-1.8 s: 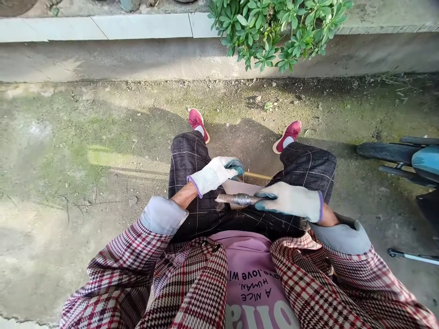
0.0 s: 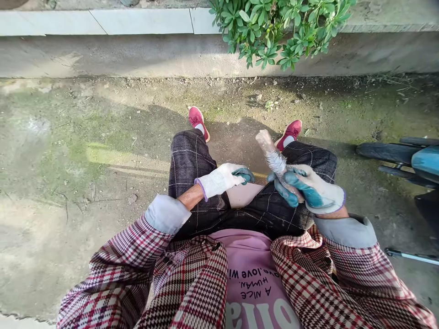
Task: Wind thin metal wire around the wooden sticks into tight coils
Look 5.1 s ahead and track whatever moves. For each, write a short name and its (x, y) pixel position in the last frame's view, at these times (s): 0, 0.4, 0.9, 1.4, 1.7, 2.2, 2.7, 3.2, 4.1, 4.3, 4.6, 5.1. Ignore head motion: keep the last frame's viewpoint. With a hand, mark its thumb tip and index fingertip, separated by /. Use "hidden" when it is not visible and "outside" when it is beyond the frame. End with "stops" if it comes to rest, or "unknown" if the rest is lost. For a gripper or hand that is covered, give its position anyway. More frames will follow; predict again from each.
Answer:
wooden stick with thick wire coil: (277, 164) (251, 189) (274, 157) (253, 182) (259, 169) (259, 185) (253, 180) (270, 169) (258, 164) (256, 163) (254, 169) (254, 175)
left hand: (246, 179)/(249, 181) (238, 164)/(239, 165) (245, 178)/(251, 182) (239, 172)/(241, 174) (240, 175)/(246, 174) (241, 174)/(244, 175) (240, 171)/(243, 172) (243, 172)/(246, 174) (246, 174)/(252, 173) (246, 174)/(251, 173) (252, 181)/(252, 170) (254, 173)/(249, 173)
right hand: (284, 174)/(281, 186) (261, 195)/(263, 197) (279, 167)/(276, 177) (265, 188)/(266, 190) (270, 176)/(273, 179) (266, 194)/(268, 199) (263, 185)/(264, 189) (275, 180)/(277, 189) (260, 177)/(262, 182) (258, 179)/(258, 182) (261, 186)/(256, 189) unknown

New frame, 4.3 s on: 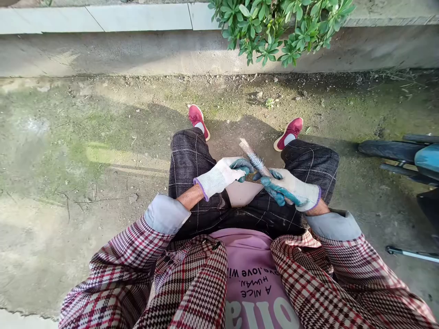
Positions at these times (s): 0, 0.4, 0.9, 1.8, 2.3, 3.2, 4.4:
wooden stick with thick wire coil: (257, 162) (255, 168) (255, 174) (254, 182) (268, 172) (276, 157) (269, 179)
left hand: (246, 173)/(251, 172) (253, 180)/(252, 169) (255, 172)/(249, 172) (244, 175)/(244, 178) (246, 174)/(247, 176) (248, 176)/(251, 178) (241, 172)/(245, 174)

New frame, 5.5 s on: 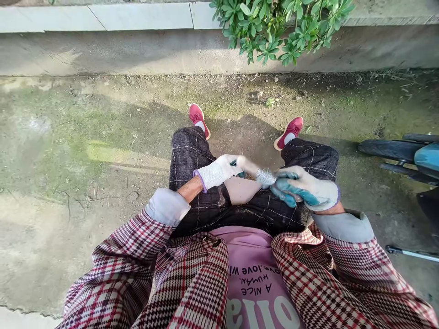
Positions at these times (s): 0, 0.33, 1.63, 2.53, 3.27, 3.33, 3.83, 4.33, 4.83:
wooden stick with thick wire coil: (266, 177) (252, 179) (270, 154) (263, 161) (250, 185) (255, 179) (275, 155) (255, 180) (260, 161)
right hand: (274, 182)/(276, 191) (263, 183)/(266, 187) (273, 162)/(274, 170) (268, 167)/(271, 173) (260, 190)/(263, 194) (264, 184)/(266, 189) (279, 164)/(278, 172) (264, 185)/(267, 189) (264, 168)/(269, 177)

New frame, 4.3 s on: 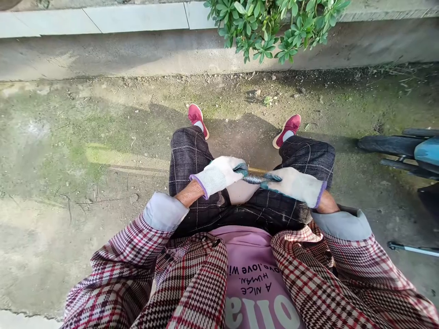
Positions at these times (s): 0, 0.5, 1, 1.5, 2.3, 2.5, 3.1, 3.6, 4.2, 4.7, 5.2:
wooden stick with thick wire coil: (254, 179) (258, 160) (252, 187) (256, 163) (252, 182) (258, 162) (255, 187) (258, 163) (264, 156) (275, 152) (286, 142)
left hand: (241, 173)/(241, 176) (247, 172)/(252, 172) (242, 173)/(243, 174) (241, 170)/(244, 169) (242, 170)/(242, 173) (243, 171)/(246, 173) (240, 167)/(243, 168) (242, 168)/(245, 170) (244, 165)/(249, 166) (252, 171)/(250, 172) (252, 166)/(255, 163)
right hand: (263, 184)/(266, 188) (262, 167)/(268, 175) (262, 194)/(264, 195) (265, 171)/(268, 175) (261, 187)/(264, 190) (267, 170)/(271, 175) (267, 195)/(266, 197) (266, 170)/(270, 175) (270, 165)/(267, 171) (282, 160)/(277, 168) (289, 152)/(279, 157)

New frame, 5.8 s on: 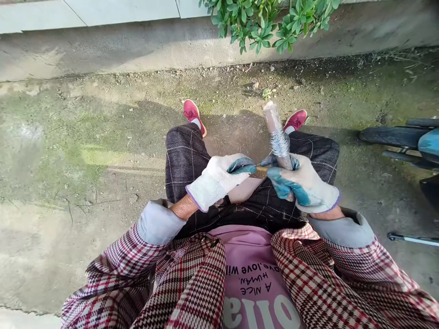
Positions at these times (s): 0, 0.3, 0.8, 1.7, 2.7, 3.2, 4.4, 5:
wooden stick with thick wire coil: (280, 146) (279, 152) (296, 140) (315, 150) (314, 148) (319, 150) (322, 153) (325, 150)
small wooden stick wrapped in wire: hidden (229, 156) (233, 157) (241, 161) (240, 162) (243, 160) (243, 168) (248, 163)
left hand: (251, 170)/(249, 173) (259, 174)/(252, 179) (259, 175)/(264, 175) (271, 185)/(271, 180) (265, 192)/(266, 190) (270, 192)/(266, 194) (281, 191)/(268, 204) (274, 189)/(266, 190)
right hand: (264, 171)/(266, 167) (262, 180)/(270, 176) (275, 163)/(280, 166) (273, 173)/(278, 169) (275, 174)/(278, 169) (274, 175)/(280, 171) (280, 184)/(278, 178) (284, 179)/(285, 176)

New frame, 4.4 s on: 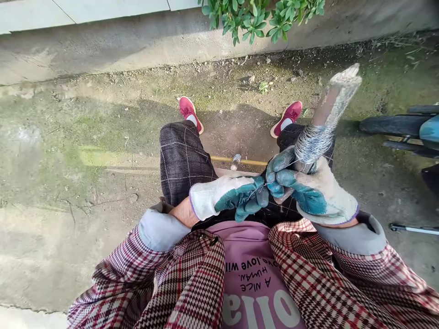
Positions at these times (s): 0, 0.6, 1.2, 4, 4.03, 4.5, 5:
wooden stick with thick wire coil: (314, 142) (317, 138) (315, 137) (307, 157) (306, 158) (291, 143) (284, 162)
left hand: (273, 182)/(262, 197) (267, 181)/(260, 183) (267, 181)/(259, 184) (267, 199)/(259, 195) (267, 199)/(259, 195) (260, 188)/(261, 187) (251, 180)/(251, 178)
right hand: (273, 176)/(272, 170) (277, 170)/(278, 168) (279, 171)/(277, 167) (280, 197)/(274, 191) (279, 197)/(274, 191) (274, 168)/(273, 170) (263, 189)/(261, 177)

